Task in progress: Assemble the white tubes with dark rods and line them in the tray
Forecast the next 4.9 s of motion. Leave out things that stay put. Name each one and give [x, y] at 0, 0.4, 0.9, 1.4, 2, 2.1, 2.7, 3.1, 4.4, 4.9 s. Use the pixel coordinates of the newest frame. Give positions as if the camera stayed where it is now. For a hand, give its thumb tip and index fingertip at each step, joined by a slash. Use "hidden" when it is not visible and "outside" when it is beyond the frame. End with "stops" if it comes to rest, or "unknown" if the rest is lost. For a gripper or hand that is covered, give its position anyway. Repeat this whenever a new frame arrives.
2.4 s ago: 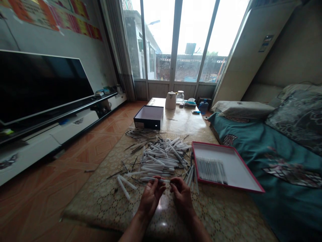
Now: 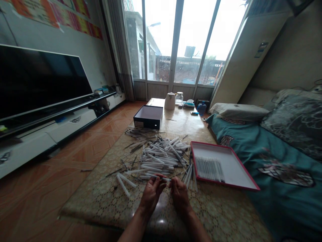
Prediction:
white tube: [157, 177] [158, 177] [158, 177] [160, 178] [165, 173] [164, 173] [166, 174] [162, 176] [162, 186] [164, 188]
left hand: [160, 177]/[160, 176] [160, 177]/[160, 176] [160, 177]/[160, 176] [163, 179]/[164, 177] [157, 173]/[156, 169] [152, 168]/[154, 165] [151, 157]/[151, 157] [148, 167]/[147, 165] [157, 186]/[158, 190] [157, 190]/[155, 196]
right hand: [173, 178]/[170, 186] [173, 179]/[170, 186] [173, 179]/[170, 186] [172, 180]/[168, 175] [173, 181]/[170, 177] [173, 181]/[170, 177] [173, 181]/[170, 177] [171, 184]/[167, 178] [171, 187]/[171, 190] [172, 191]/[173, 196]

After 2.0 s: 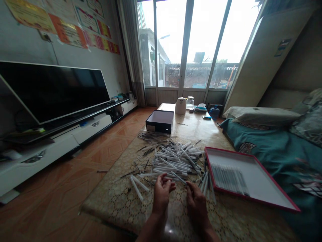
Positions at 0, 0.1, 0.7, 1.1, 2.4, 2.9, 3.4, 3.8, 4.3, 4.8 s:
white tube: [179, 178] [178, 178] [180, 178] [177, 180] [176, 191] [179, 194] [188, 180] [243, 166] [243, 179] [245, 181]
left hand: [170, 178]/[169, 174] [165, 171]/[167, 169] [164, 160]/[164, 160] [162, 170]/[159, 169] [171, 191]/[172, 196] [170, 195]/[169, 201] [174, 188]/[176, 181] [172, 184]/[173, 182] stops
right hand: [188, 188]/[184, 183] [187, 188]/[184, 183] [188, 188]/[184, 183] [185, 190]/[181, 184] [185, 194]/[185, 198] [186, 198]/[188, 204] [197, 185]/[198, 193] [247, 174]/[246, 176] [247, 181]/[247, 184] [200, 182]/[198, 183]

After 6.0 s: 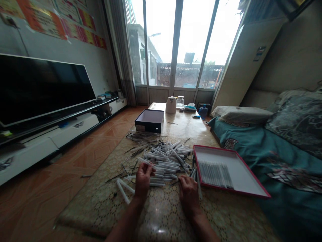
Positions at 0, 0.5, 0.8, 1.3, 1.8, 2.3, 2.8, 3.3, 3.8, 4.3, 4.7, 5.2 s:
white tube: [147, 163] [151, 183] [150, 182] [150, 182] [157, 185] [152, 181] [154, 182] stops
thin dark rod: hidden [177, 180] [174, 179] [172, 186] [168, 188] hidden hidden hidden hidden hidden hidden hidden
left hand: [153, 165]/[153, 166] [155, 182]/[153, 183] [152, 182]/[151, 183] [152, 182]/[150, 183] [161, 184]/[159, 185] [154, 183]/[152, 182] [157, 182]/[156, 181] stops
right hand: [183, 183]/[177, 180] [182, 178]/[178, 180] [178, 184]/[176, 187] [179, 190]/[177, 193] [173, 183]/[171, 182] [193, 169]/[191, 171] [187, 169]/[186, 170] [174, 189]/[173, 186] [172, 187]/[172, 185] [171, 187]/[171, 185] [174, 184]/[171, 192] [172, 184]/[170, 189]

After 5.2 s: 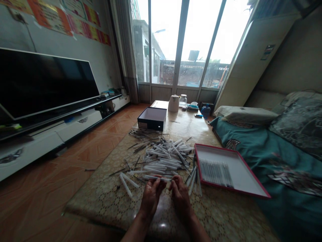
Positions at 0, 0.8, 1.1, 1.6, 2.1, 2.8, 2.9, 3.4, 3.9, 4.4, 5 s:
white tube: [158, 178] [158, 178] [158, 179] [158, 179] [158, 179] [157, 179] [163, 175] [169, 173] stops
left hand: [160, 180]/[159, 177] [161, 180]/[159, 178] [161, 179]/[159, 178] [160, 180]/[159, 178] [161, 180]/[160, 178] [167, 184]/[165, 179] [166, 182]/[163, 176] [149, 162]/[152, 162] [148, 159]/[150, 159] [151, 159]/[152, 158] [156, 175]/[153, 173]
right hand: [174, 180]/[171, 185] [173, 181]/[171, 184] [174, 180]/[171, 188] [174, 180]/[171, 188] [174, 180]/[171, 188] [171, 185]/[166, 178] [172, 184]/[168, 178] [175, 181]/[172, 177] stops

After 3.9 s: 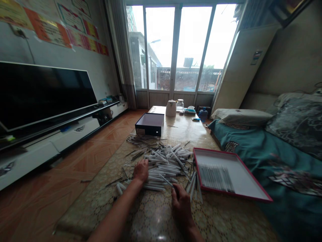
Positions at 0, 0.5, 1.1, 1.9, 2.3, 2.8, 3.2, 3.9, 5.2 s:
white tube: [167, 181] [167, 181] [167, 181] [165, 191] [165, 193] [165, 194] [163, 193] [231, 167] [236, 181]
left hand: [147, 166]/[149, 166] [149, 166]/[150, 165] [154, 183]/[152, 181] [157, 185]/[156, 189] [159, 185]/[158, 189] [160, 188]/[160, 191] [160, 189]/[160, 191] [160, 188]/[160, 186] [159, 188]/[160, 188]
right hand: [174, 189]/[171, 186] [174, 189]/[171, 185] [176, 188]/[172, 184] [176, 197]/[173, 196] [176, 197]/[172, 198] [171, 197]/[173, 201] [170, 196]/[172, 206] [235, 174]/[234, 176] [192, 190]/[186, 190]

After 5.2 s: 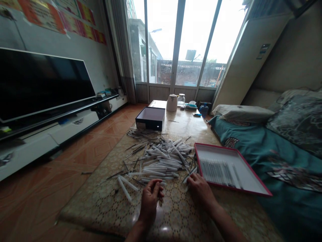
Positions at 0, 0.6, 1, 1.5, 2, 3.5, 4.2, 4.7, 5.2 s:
white tube: [190, 175] [166, 186] [160, 187] [154, 182] [152, 179] [160, 183] [154, 180] stops
thin dark rod: hidden hidden hidden [186, 166] [175, 183] [178, 182] hidden hidden hidden
left hand: [161, 182]/[162, 181] [168, 188]/[168, 182] [169, 188]/[169, 186] [161, 181]/[160, 181] [155, 178]/[154, 179] [165, 183]/[165, 183] [157, 181]/[157, 179] stops
right hand: [193, 183]/[187, 184] [173, 187]/[168, 186] [168, 183]/[166, 183] [188, 167]/[187, 168] [186, 187]/[181, 185] [188, 189]/[187, 179] [193, 163]/[190, 164] [192, 163]/[189, 161] [191, 162]/[188, 161]

